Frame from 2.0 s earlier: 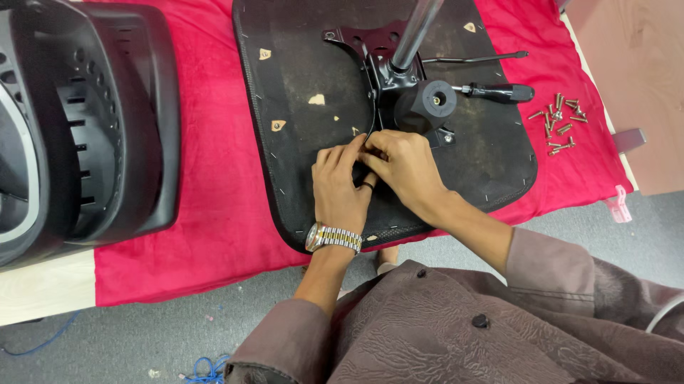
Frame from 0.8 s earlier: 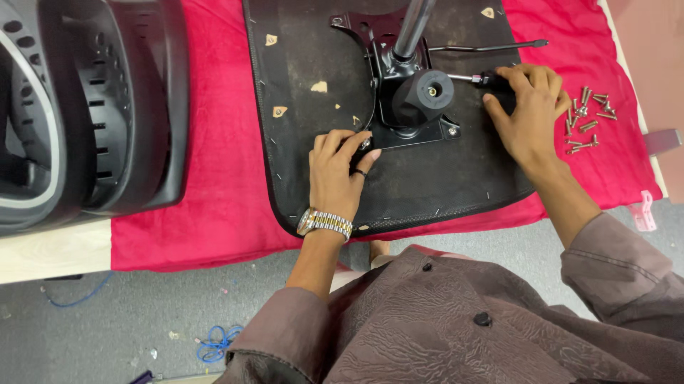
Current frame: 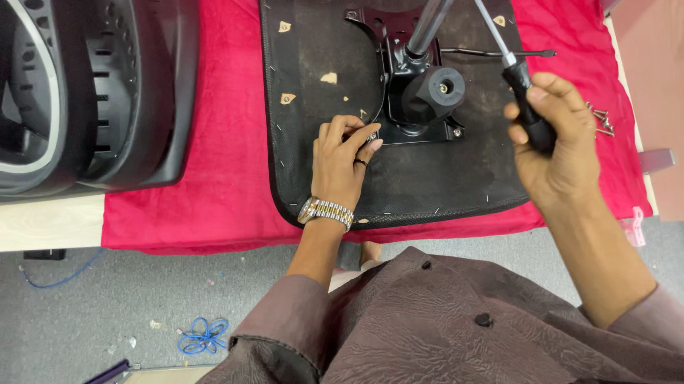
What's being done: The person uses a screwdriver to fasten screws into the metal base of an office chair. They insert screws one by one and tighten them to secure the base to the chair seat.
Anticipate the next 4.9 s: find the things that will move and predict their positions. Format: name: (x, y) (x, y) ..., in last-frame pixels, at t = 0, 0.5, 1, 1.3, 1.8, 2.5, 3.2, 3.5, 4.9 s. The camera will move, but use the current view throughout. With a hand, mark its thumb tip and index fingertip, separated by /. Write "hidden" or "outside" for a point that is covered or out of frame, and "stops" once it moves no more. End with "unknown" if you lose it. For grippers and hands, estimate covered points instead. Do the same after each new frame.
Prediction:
black-handled screwdriver: (518, 79) (450, 123) (452, 94) (444, 96) (418, 86) (397, 83) (385, 93) (387, 89) (391, 94)
right hand: (537, 96)/(541, 85) (468, 119)/(494, 82) (463, 76)/(493, 31) (450, 79)/(474, 36) (409, 78)/(422, 10) (383, 90)/(394, 57) (369, 120)/(383, 90) (388, 117)/(371, 91) (375, 128)/(369, 107)

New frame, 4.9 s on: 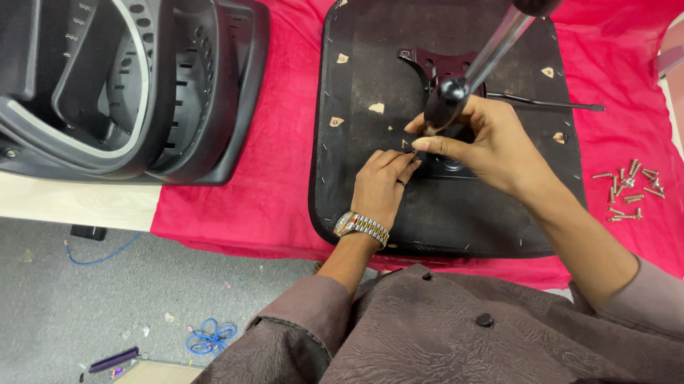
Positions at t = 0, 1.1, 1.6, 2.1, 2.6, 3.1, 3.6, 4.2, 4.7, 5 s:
right hand: (419, 145)/(416, 127) (427, 145)/(414, 118) (414, 140)/(439, 124) (420, 157)/(419, 137) (425, 145)/(412, 126) (417, 148)/(421, 124) (417, 143)/(427, 127) (417, 142)/(416, 126) (432, 147)/(411, 116) (422, 154)/(425, 137)

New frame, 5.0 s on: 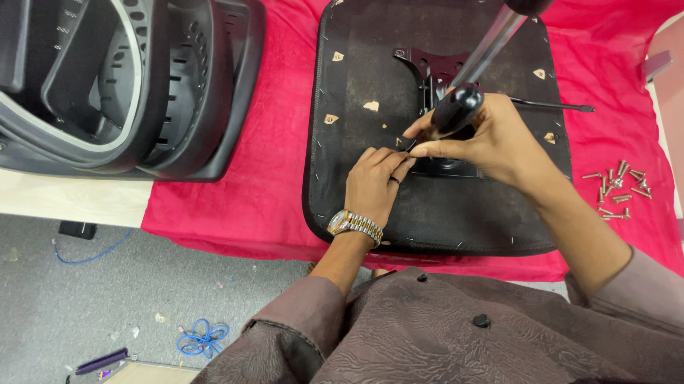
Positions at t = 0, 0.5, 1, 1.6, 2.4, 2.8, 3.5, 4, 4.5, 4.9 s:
black-handled screwdriver: (446, 118) (442, 120) (440, 108) (434, 109) (429, 111) (433, 113) (414, 95) (417, 97) (417, 106) (405, 116)
right hand: (419, 151)/(422, 134) (430, 152)/(411, 136) (411, 150)/(417, 125) (412, 146)/(416, 125) (416, 146)/(403, 113) (411, 139)/(419, 123) (409, 125)/(405, 110) (410, 130)/(407, 111) (402, 138)/(424, 119) (408, 146)/(427, 127)

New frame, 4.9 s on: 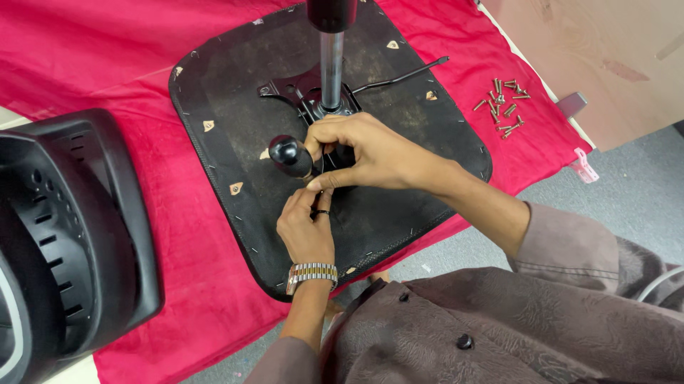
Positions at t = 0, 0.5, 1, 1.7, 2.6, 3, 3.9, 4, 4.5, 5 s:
black-handled screwdriver: (296, 163) (263, 138) (310, 113) (276, 129) (303, 139) (310, 161) (327, 139) (324, 142) stops
right hand: (315, 191)/(323, 161) (302, 176)/(317, 159) (295, 186)/(299, 166) (277, 166)/(290, 114) (307, 168)/(310, 146) (318, 189)/(312, 170) (332, 175)/(318, 158) (328, 178)/(311, 155) (323, 178)/(310, 157) (317, 177)/(315, 158)

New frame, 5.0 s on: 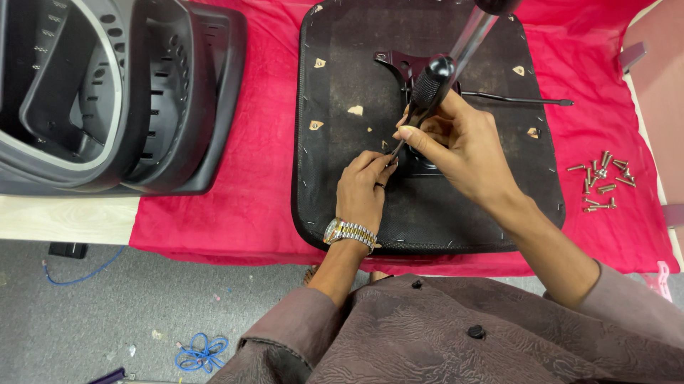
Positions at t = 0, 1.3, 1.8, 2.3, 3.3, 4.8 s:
black-handled screwdriver: (422, 103) (437, 111) (424, 106) (425, 103) (431, 118) (423, 127)
right hand: (403, 132)/(409, 117) (410, 136)/(420, 125) (410, 135)/(395, 112) (413, 139)/(398, 113) (394, 147)/(420, 136) (404, 158)/(411, 137)

